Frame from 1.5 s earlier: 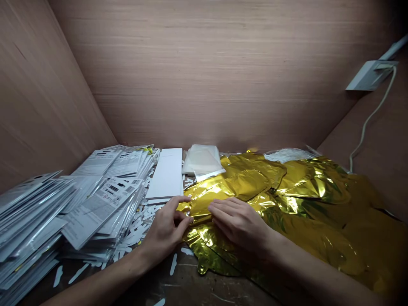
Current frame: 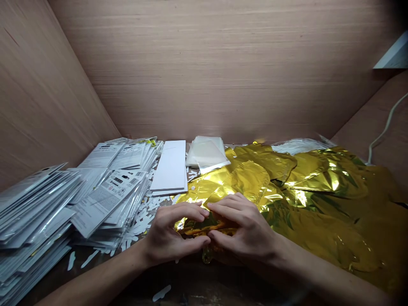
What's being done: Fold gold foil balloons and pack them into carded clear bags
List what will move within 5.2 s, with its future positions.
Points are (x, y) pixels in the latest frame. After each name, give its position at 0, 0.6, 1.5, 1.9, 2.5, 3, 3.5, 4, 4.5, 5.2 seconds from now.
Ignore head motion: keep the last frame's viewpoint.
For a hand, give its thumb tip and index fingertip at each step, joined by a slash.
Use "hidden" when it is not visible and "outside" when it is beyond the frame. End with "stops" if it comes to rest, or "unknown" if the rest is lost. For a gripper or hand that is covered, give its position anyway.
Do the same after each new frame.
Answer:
gold foil balloon: (222, 189) (223, 188) (223, 190) (224, 191) (226, 191) (226, 191) (226, 190) (226, 190) (219, 190) (223, 202)
left hand: (208, 239)/(206, 223) (206, 235)/(209, 216) (207, 233)/(206, 205) (205, 226)/(207, 209) (209, 233)/(216, 226) (205, 233)/(215, 232) (203, 235)/(214, 237) (209, 235)/(221, 226) (202, 232)/(210, 225) (204, 250)/(211, 249)
right hand: (213, 229)/(204, 211) (217, 222)/(211, 206) (223, 217)/(217, 216) (220, 219)/(220, 220) (221, 220)/(221, 224) (217, 224)/(217, 223) (221, 225)/(222, 228) (222, 228)/(221, 228) (229, 215)/(228, 211) (245, 182)/(254, 175)

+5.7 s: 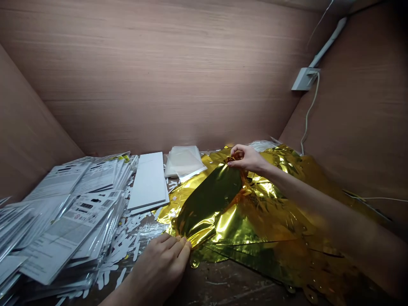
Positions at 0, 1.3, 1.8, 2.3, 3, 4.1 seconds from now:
gold foil balloon: (207, 201) (208, 201) (203, 205) (204, 201) (192, 210) (200, 205)
left hand: (185, 251)/(193, 250) (184, 247)/(193, 248) (179, 246)/(184, 254) (178, 245)/(183, 254) (177, 249)/(178, 259) (176, 244)/(173, 253)
right hand: (227, 164)/(231, 157) (230, 170)/(230, 164) (230, 184)/(230, 176) (226, 170)/(224, 158) (209, 185)/(202, 186) (218, 177)/(221, 176)

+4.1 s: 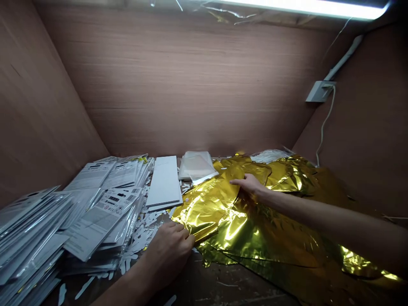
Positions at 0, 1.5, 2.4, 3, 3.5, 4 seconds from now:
gold foil balloon: (212, 207) (213, 206) (211, 208) (208, 204) (203, 211) (206, 228)
left hand: (189, 240)/(187, 249) (215, 224)/(205, 197) (240, 242)/(219, 203) (239, 245)/(214, 205) (238, 250)/(211, 203) (223, 250)/(206, 220)
right hand: (229, 181)/(232, 181) (222, 215)/(219, 219) (219, 204)/(222, 201) (218, 203)/(221, 200) (212, 205)/(209, 207) unknown

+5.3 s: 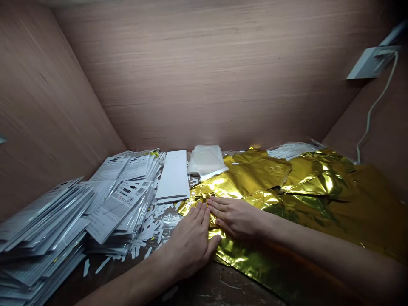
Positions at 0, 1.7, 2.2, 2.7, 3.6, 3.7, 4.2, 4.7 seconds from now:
gold foil balloon: (211, 218) (227, 193) (226, 175) (239, 171) (227, 231) (229, 237) (229, 242) (229, 242)
white printed folding card: (173, 174) (174, 173) (177, 169) (184, 176) (217, 213) (220, 214) (225, 215) (225, 215)
left hand: (221, 234)/(213, 207) (172, 199)/(174, 197) (170, 189)/(171, 189) (192, 196)/(193, 198) (226, 237)/(222, 210) (226, 241)/(223, 217) (224, 249)/(227, 220) (224, 256)/(229, 221)
right hand: (216, 221)/(205, 209) (232, 188)/(240, 189) (232, 173)/(239, 174) (245, 169)/(251, 167) (230, 225)/(225, 208) (230, 228)/(225, 208) (234, 226)/(228, 220) (238, 228)/(231, 221)

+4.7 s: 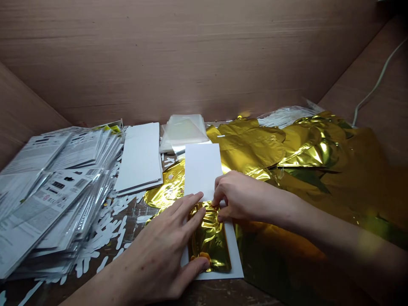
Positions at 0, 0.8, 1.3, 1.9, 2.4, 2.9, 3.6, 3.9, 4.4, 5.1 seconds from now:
gold foil balloon: (209, 238) (207, 236) (207, 230) (209, 242) hidden hidden hidden hidden hidden hidden
white printed folding card: (207, 201) (207, 201) (204, 196) (213, 208) (211, 233) (209, 235) (202, 207) (190, 186) (200, 181) (214, 188)
left hand: (203, 258)/(210, 212) (199, 266)/(214, 219) (202, 265)/(211, 216) (204, 266)/(218, 224) (195, 262)/(208, 239) (197, 204)/(197, 192) (201, 198)/(195, 196) (178, 174)/(178, 170) (165, 175)/(167, 170) (129, 206)/(151, 227)
right hand: (222, 217)/(213, 209) (222, 215)/(214, 209) (221, 185)/(219, 181) (226, 188)/(229, 198) (219, 243)/(227, 213) (216, 245)/(209, 196) (210, 198)/(205, 168) (205, 190)/(207, 187) (208, 182)/(225, 197) (238, 186)/(246, 193)

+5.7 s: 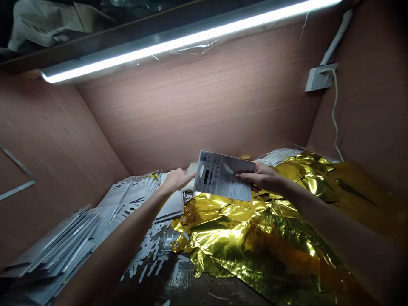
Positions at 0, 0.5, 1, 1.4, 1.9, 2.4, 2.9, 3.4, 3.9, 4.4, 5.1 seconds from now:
white printed folding card: (224, 176) (231, 169) (229, 207) (232, 242) (226, 216) (216, 206) (210, 198) (205, 203) (205, 202) (194, 202) (189, 204)
clear plastic bag: (191, 174) (196, 176) (190, 172) (188, 202) (172, 189) (170, 199) (180, 195) (182, 197) (188, 196) (188, 202) (187, 204)
left hand: (195, 176)/(191, 178) (191, 170)/(188, 171) (187, 183)/(187, 180) (186, 199)/(185, 194) (186, 203)/(186, 198) (187, 204)/(188, 198) (185, 201)/(186, 196) (186, 203)/(190, 198) (184, 201)/(187, 198) stops
right hand: (234, 180)/(247, 183) (237, 170)/(247, 176) (237, 203)/(251, 204) (238, 226)/(248, 226) (230, 211)/(244, 211) (222, 202)/(235, 208) (216, 195)/(228, 204) (211, 199)/(214, 208) (210, 202)/(221, 213) (208, 199)/(215, 209) (205, 202)/(212, 214)

